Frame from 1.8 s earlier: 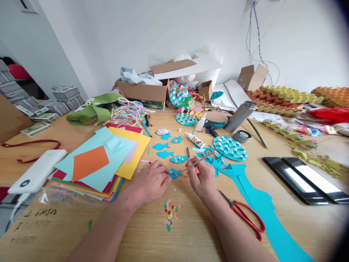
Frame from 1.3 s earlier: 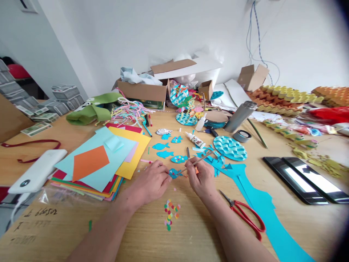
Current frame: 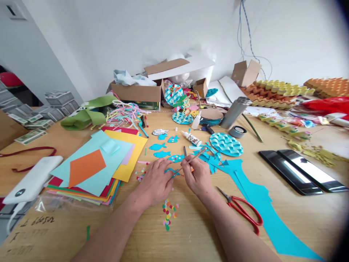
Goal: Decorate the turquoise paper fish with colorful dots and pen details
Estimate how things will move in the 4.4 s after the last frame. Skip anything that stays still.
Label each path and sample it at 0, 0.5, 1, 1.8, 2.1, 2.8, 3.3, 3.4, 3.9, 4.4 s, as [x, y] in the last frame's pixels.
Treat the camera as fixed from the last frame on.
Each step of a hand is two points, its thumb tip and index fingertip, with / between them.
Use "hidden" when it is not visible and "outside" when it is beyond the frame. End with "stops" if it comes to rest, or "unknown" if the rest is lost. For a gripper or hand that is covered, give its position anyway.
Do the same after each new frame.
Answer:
thin wooden stick: [191, 162] [194, 159] [195, 160] [157, 197] [154, 201] [198, 169] [169, 183] [169, 182] [174, 176] [195, 156]
left hand: [172, 179]/[173, 177] [172, 179]/[174, 178] [153, 158]/[158, 156] [114, 149]/[119, 143] [114, 149]/[119, 143] [118, 148]/[122, 144] [121, 149]/[125, 144] [121, 149]/[126, 144] [123, 149]/[127, 144] [157, 162]/[162, 164]
right hand: [183, 160]/[184, 170] [188, 157]/[186, 166] [190, 157]/[186, 165] [153, 192]/[141, 191] [150, 196]/[141, 199] [185, 165]/[173, 167] [161, 183]/[159, 194] [161, 184]/[159, 195] [167, 177]/[165, 189] [188, 154]/[184, 163]

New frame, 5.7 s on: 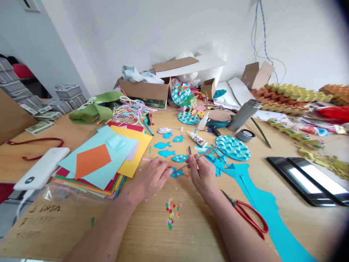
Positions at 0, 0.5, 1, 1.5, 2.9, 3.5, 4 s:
thin wooden stick: [195, 159] [195, 159] [198, 158] [195, 159] [186, 155] stops
right hand: [189, 157]/[188, 167] [189, 157]/[187, 167] [192, 154]/[191, 163] [186, 158]/[188, 168] [177, 154]/[183, 167] stops

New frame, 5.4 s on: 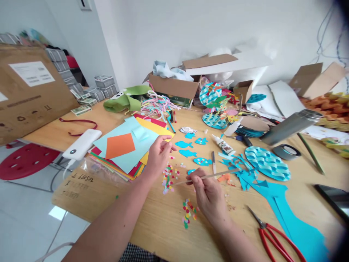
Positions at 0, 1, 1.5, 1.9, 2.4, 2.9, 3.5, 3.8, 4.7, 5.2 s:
thin wooden stick: [205, 177] [207, 176] [228, 167] [227, 166] [226, 167] [227, 167] [232, 166] [247, 164] [212, 174] [221, 177]
turquoise paper fish with dots: [192, 172] [192, 172] [192, 172] [197, 174] [197, 175] [197, 174] [198, 175] [196, 174] [195, 174] [199, 163]
left hand: [172, 142]/[172, 139] [170, 141]/[170, 138] [182, 169]/[192, 169] [182, 172]/[194, 170] [181, 172]/[193, 171] [182, 173]/[194, 171] [182, 175]/[194, 173] [181, 173]/[195, 171] [188, 174]/[189, 175] [192, 160]/[190, 162]
right hand: [193, 175]/[187, 183] [193, 172]/[186, 178] [218, 161]/[211, 171] [214, 162]/[209, 174] [212, 163]/[209, 175] [213, 163]/[209, 174] [225, 159]/[215, 169] [239, 153]/[230, 169] [208, 172]/[204, 176] [206, 161]/[207, 169]

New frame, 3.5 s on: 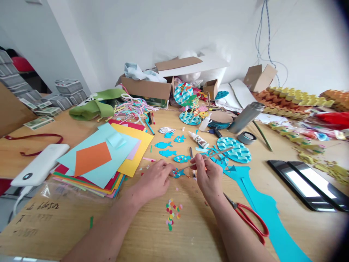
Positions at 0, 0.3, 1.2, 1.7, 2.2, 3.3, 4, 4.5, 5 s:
thin wooden stick: [204, 159] [215, 155] [190, 170] [196, 171] [194, 173] [192, 175] [188, 174] stops
turquoise paper fish with dots: [178, 173] [176, 173] [176, 173] [176, 162] [174, 162] [172, 167] [175, 162] stops
left hand: [163, 177]/[174, 172] [162, 174]/[175, 170] [169, 174]/[171, 174] [169, 161]/[169, 162] [171, 167]/[166, 170] [169, 165]/[169, 169] [172, 163]/[173, 167] stops
right hand: [197, 154]/[191, 165] [208, 147]/[203, 162] [187, 168]/[184, 173] [181, 159]/[184, 166] [180, 160]/[183, 168] [176, 165]/[180, 171] [171, 166]/[180, 175] stops

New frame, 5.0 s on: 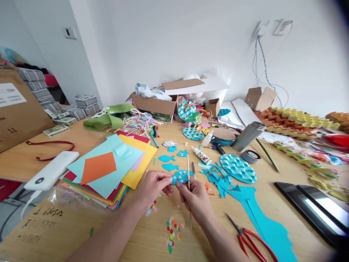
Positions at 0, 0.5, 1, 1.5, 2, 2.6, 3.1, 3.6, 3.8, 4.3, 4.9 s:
thin wooden stick: [190, 191] [189, 191] [189, 191] [189, 191] [196, 185] [205, 182] [197, 183] [197, 184] [199, 180] [181, 204] [196, 186]
turquoise paper fish with dots: [178, 177] [178, 177] [178, 177] [178, 177] [178, 178] [174, 178] [176, 182] [175, 182] [175, 181] [170, 172] [177, 178]
left hand: [176, 179]/[177, 184] [175, 179]/[175, 184] [175, 179]/[174, 187] [175, 179]/[175, 186] [173, 178]/[173, 183] [170, 178]/[171, 183] [171, 182]/[172, 188] [170, 179]/[173, 180] [170, 181]/[173, 181] [167, 176]/[165, 173] [172, 182]/[169, 180]
right hand: [173, 180]/[180, 190] [173, 180]/[180, 191] [172, 181]/[178, 190] [173, 180]/[179, 190] [185, 172]/[186, 186] [202, 169]/[192, 177] [182, 175]/[185, 188] [181, 177]/[185, 191] [189, 174]/[187, 188] [178, 196]/[168, 188] [176, 183]/[181, 185]

